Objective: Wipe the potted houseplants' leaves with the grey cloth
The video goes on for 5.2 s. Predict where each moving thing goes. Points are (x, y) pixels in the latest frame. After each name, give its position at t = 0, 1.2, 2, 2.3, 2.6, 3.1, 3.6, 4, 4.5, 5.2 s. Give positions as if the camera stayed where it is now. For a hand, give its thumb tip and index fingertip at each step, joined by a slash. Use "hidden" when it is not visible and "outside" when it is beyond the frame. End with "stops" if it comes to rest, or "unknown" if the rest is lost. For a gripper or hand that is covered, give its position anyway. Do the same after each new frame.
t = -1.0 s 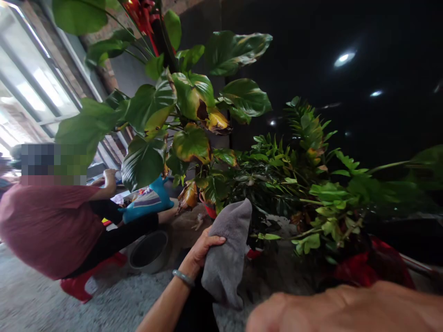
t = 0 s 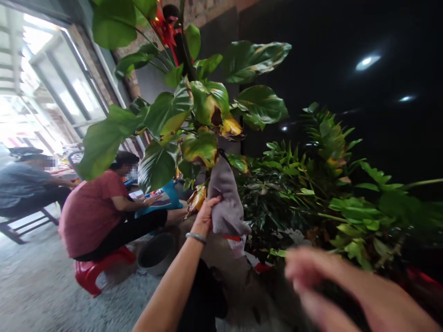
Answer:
grey cloth: (226, 198) (244, 254) (239, 231) (262, 243) (282, 197) (287, 223) (269, 247) (271, 246) (276, 237) (266, 240)
left hand: (223, 200)/(221, 196) (245, 240)/(244, 235) (237, 223)/(238, 213) (262, 236)/(258, 227) (278, 198)/(274, 186) (283, 219)/(285, 205) (265, 245)/(270, 233) (273, 247)/(274, 234) (281, 232)/(277, 221) (259, 239)/(262, 223)
right hand: (304, 288)/(293, 248) (288, 234)/(288, 239) (293, 240)/(290, 241) (293, 243)/(292, 245) (295, 242)/(292, 243) (299, 244)/(297, 248) stops

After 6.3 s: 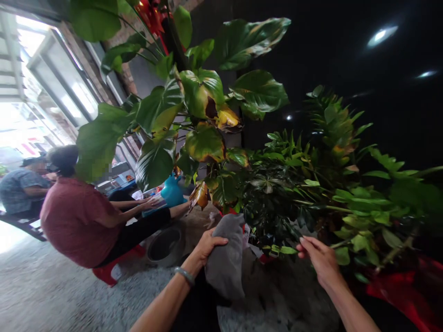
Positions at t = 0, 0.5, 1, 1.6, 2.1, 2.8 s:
grey cloth: (226, 255) (242, 253) (251, 227) (262, 230) (285, 212) (273, 257)
left hand: (229, 240)/(228, 232) (243, 242)/(242, 232) (250, 221)/(246, 215) (263, 234)/(261, 222) (283, 208)/(280, 199) (269, 238)/(265, 235)
right hand: (297, 236)/(299, 238) (297, 236)/(298, 237) (297, 234)/(296, 237) (299, 235)/(296, 237) (300, 235)/(301, 240) (274, 267)/(272, 244)

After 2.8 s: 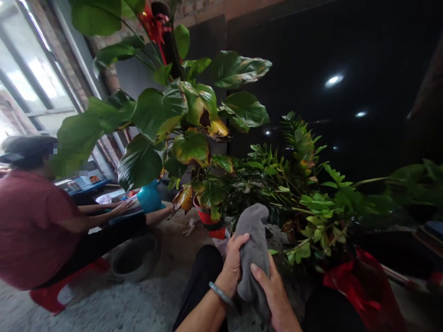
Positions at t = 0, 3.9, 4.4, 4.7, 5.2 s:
grey cloth: (253, 254) (220, 240) (228, 239) (232, 213) (273, 220)
left hand: (250, 236)/(246, 235) (210, 214)/(222, 219) (213, 214)/(221, 215) unknown
right hand: (253, 262)/(252, 244) (219, 230)/(224, 224) (226, 235)/(231, 226) (231, 227)/(237, 212) (273, 222)/(276, 214)

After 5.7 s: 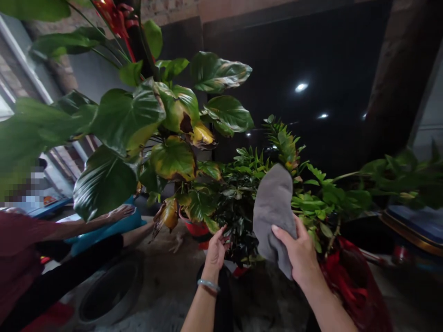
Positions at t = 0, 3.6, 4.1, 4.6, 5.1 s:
grey cloth: (274, 217) (214, 220) (204, 218) (240, 257) (271, 244)
right hand: (272, 229)/(279, 217) (221, 232)/(222, 210) (218, 237)/(216, 212) (247, 262)/(244, 237) (276, 246)/(278, 228)

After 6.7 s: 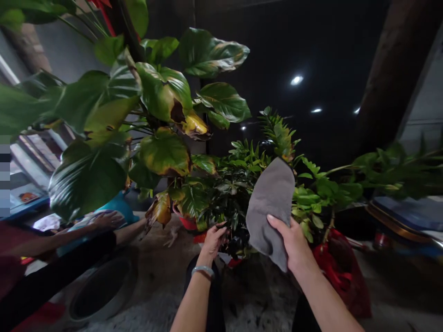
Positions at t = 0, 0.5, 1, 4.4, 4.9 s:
grey cloth: (271, 211) (258, 215) (243, 223) (205, 218) (225, 219)
right hand: (267, 220)/(268, 218) (256, 227)/(255, 220) (248, 251)/(247, 233) (207, 228)/(208, 219) (227, 231)/(228, 221)

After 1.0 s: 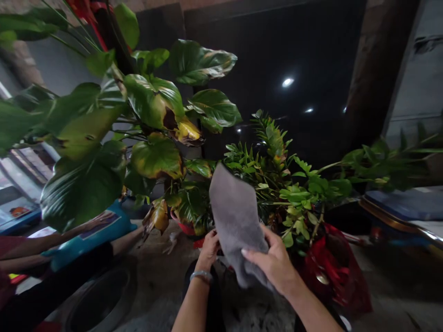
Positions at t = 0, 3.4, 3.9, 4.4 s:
grey cloth: (237, 224) (200, 221) (220, 222) (246, 225)
right hand: (243, 252)/(242, 233) (203, 231)/(204, 223) (222, 233)/(223, 224) (249, 232)/(250, 225)

